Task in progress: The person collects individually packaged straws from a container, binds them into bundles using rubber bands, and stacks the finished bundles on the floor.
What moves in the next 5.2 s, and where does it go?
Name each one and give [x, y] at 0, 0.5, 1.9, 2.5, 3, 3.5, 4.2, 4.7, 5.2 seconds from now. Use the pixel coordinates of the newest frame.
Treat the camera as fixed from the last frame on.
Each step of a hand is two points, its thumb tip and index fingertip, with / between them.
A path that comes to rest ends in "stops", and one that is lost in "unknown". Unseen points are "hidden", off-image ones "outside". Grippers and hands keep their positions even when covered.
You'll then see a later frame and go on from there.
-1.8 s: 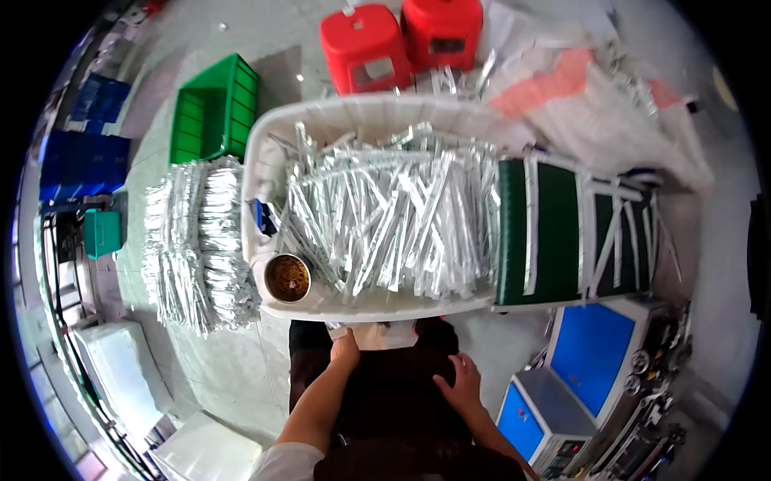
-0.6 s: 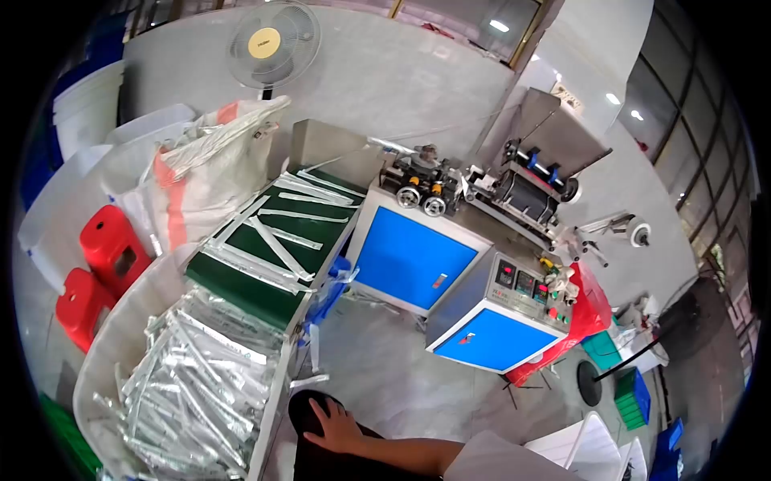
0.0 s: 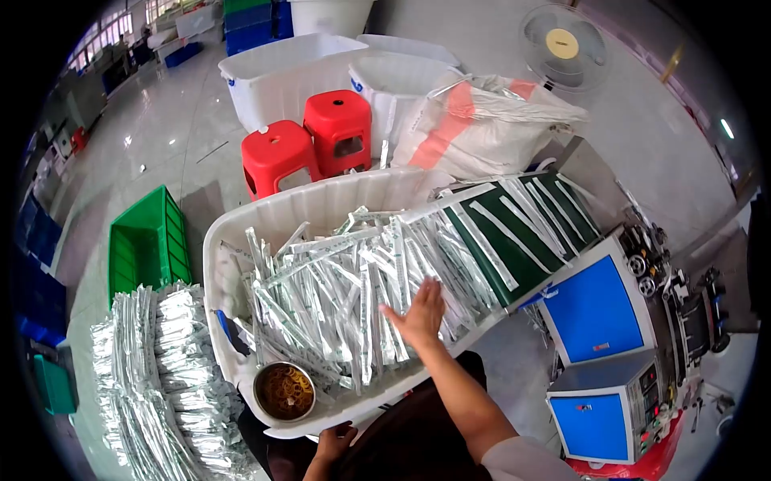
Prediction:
bundle of wrapped straws: hidden [416, 276] hidden [368, 467] [311, 465] [284, 423] [277, 420] [277, 428] [366, 476]
left hand: [353, 430]/[347, 423] [357, 418]/[349, 405] [366, 399]/[373, 389] [368, 454]/[390, 440] [309, 473]/[311, 453] [300, 459]/[288, 438] [307, 456]/[298, 437] [317, 453]/[310, 434] outside/[374, 466]
right hand: [383, 309]/[431, 279] [412, 298]/[435, 275] [381, 404]/[389, 350] [344, 441]/[334, 425] [270, 403]/[268, 394] [266, 388]/[262, 380] [285, 390]/[277, 376] [303, 418]/[289, 398] [337, 394]/[333, 389]

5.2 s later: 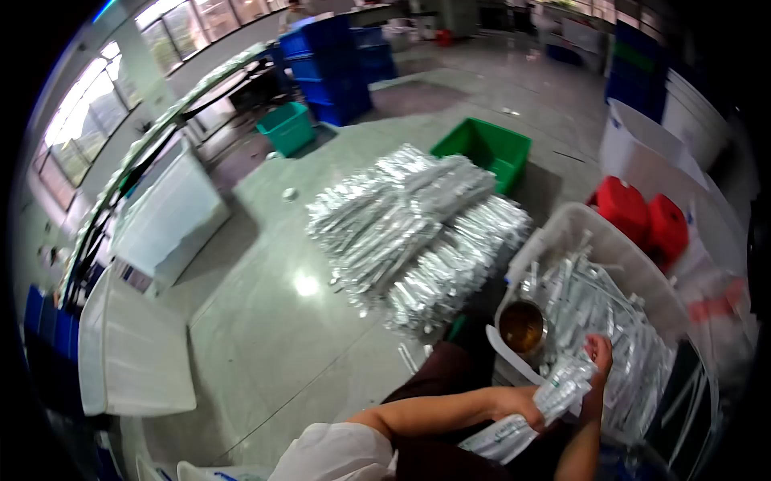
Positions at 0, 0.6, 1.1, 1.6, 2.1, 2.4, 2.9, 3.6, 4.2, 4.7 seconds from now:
bundle of wrapped straws: [534, 412] [539, 413] [527, 408] [497, 191] [478, 205] hidden hidden hidden hidden hidden
bundle of wrapped straws: hidden hidden hidden hidden hidden hidden hidden [636, 353] [648, 360] [636, 387]
left hand: [533, 425]/[567, 405] [543, 435]/[559, 425] [507, 439]/[528, 431] [488, 220]/[475, 198] [470, 230]/[463, 208] [512, 328]/[511, 310] [505, 338]/[512, 318] [505, 338]/[511, 328] [596, 369]/[601, 349] [605, 390]/[598, 409]
right hand: [587, 352]/[585, 349] [571, 393]/[584, 350] [545, 405]/[539, 357] [516, 400]/[520, 389] [570, 399]/[582, 392] [609, 379]/[624, 374] [622, 382]/[652, 387] [625, 381]/[643, 372] [651, 399]/[663, 382] [614, 419]/[631, 398]

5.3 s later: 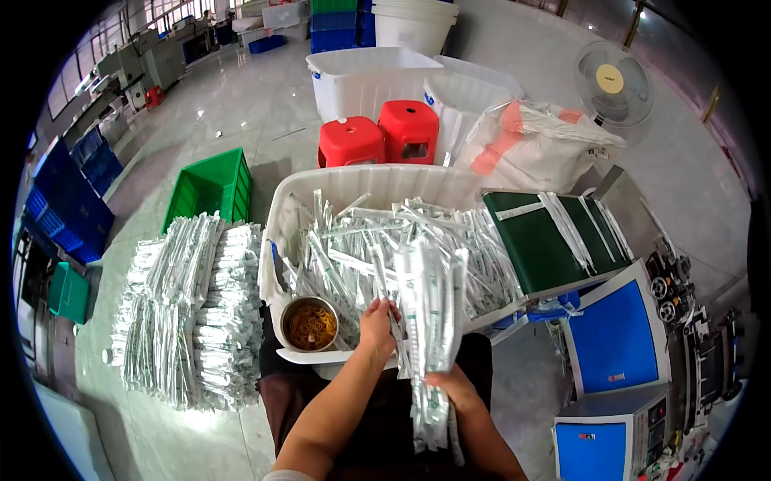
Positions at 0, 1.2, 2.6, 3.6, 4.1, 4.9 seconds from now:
bundle of wrapped straws: [431, 337] [354, 352] [350, 352] [281, 384] [304, 342] [308, 387]
left hand: [383, 296]/[392, 296] [351, 337]/[362, 330] [350, 352]/[369, 331] [282, 387]/[290, 369] [324, 365]/[326, 356] [304, 385]/[312, 362]
right hand: [425, 379]/[418, 359] [394, 432]/[404, 415] [415, 337]/[429, 314] [311, 321]/[314, 322] [331, 357]/[332, 354] [315, 356]/[311, 350]

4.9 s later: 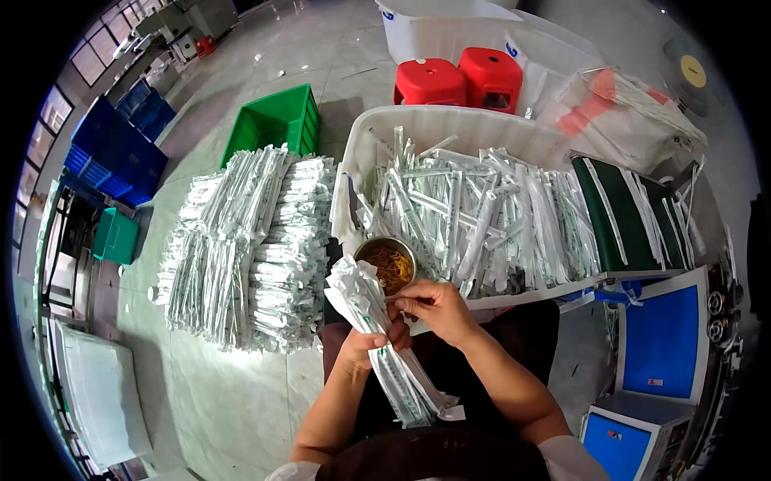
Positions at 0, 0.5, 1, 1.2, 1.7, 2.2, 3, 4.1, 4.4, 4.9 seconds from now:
bundle of wrapped straws: [385, 343] [411, 349] [450, 393] [441, 355] [357, 266] hidden hidden hidden hidden hidden
bundle of wrapped straws: hidden hidden hidden hidden hidden hidden hidden [540, 225] [498, 302] [453, 298]
rubber band: [393, 299] [456, 310] [463, 358] [451, 337] [363, 250] hidden hidden hidden hidden hidden
left hand: [383, 341]/[393, 314] [415, 365]/[437, 336] [477, 393]/[489, 376] [451, 371]/[481, 346] [364, 323]/[358, 287] unknown
right hand: [397, 307]/[392, 300] [467, 282]/[455, 263] [465, 378]/[440, 348] [459, 331]/[465, 243] [367, 276]/[376, 236] unknown

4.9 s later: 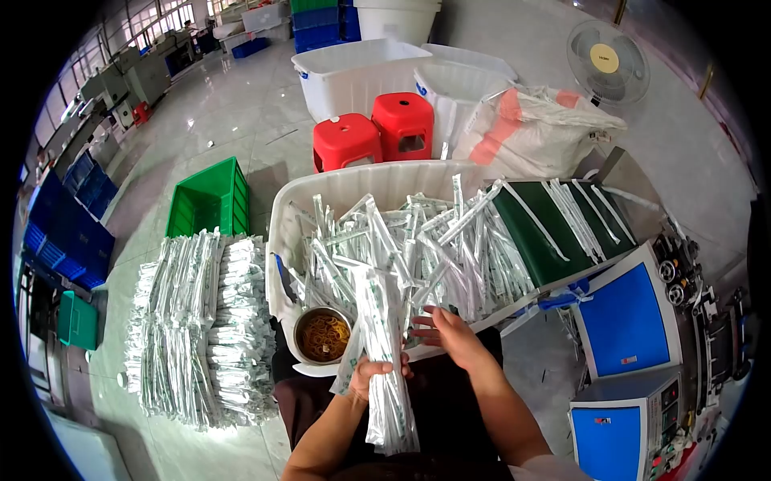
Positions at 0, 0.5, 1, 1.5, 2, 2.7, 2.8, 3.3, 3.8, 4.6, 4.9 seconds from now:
bundle of wrapped straws: [383, 355] [387, 359] [393, 379] [396, 384] [298, 389] [302, 397] [305, 397] [309, 405] [316, 409] [340, 430] [329, 406]
left hand: [389, 368]/[404, 343] [384, 392]/[419, 364] [387, 384]/[413, 372] [401, 378]/[425, 362] [306, 388]/[310, 364] [306, 389]/[303, 359] [310, 388]/[308, 367] [317, 395]/[315, 379] [319, 429]/[344, 395] [370, 439]/[389, 411] [346, 450]/[362, 417]
right hand: [429, 309]/[418, 313] [448, 181]/[444, 189] [374, 332]/[363, 316] [383, 348]/[383, 330] [330, 331]/[329, 326] [324, 340]/[320, 330] [323, 342]/[317, 331] [320, 361]/[312, 349] [388, 335]/[386, 341] [319, 410]/[291, 340] [318, 415]/[302, 380]

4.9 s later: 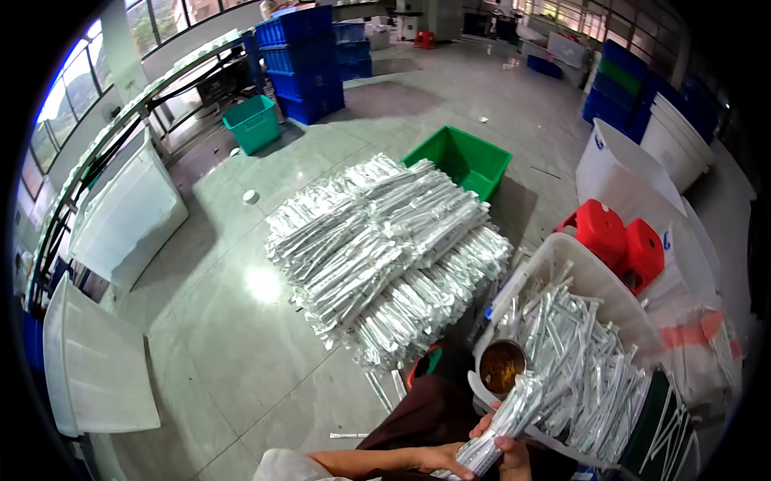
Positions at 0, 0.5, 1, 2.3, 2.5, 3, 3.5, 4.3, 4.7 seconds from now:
bundle of wrapped straws: [496, 433] [300, 194] hidden hidden hidden hidden hidden hidden hidden
bundle of wrapped straws: hidden hidden hidden [609, 387] [611, 386] [622, 399] [572, 412] [538, 412] [546, 420]
left hand: [469, 472]/[488, 454] [301, 212]/[295, 194] [304, 231]/[300, 222] [480, 385]/[487, 367] [479, 385]/[488, 367] [579, 419]/[572, 395] [580, 421]/[587, 410] [545, 410]/[552, 396] [547, 426]/[559, 420]
right hand: [503, 439]/[499, 399] [450, 402]/[452, 390] [490, 407]/[495, 396] [586, 399]/[613, 394] [599, 402]/[621, 390] [608, 433]/[636, 407] [539, 442]/[575, 424] [561, 393]/[564, 387] [587, 372]/[581, 365]

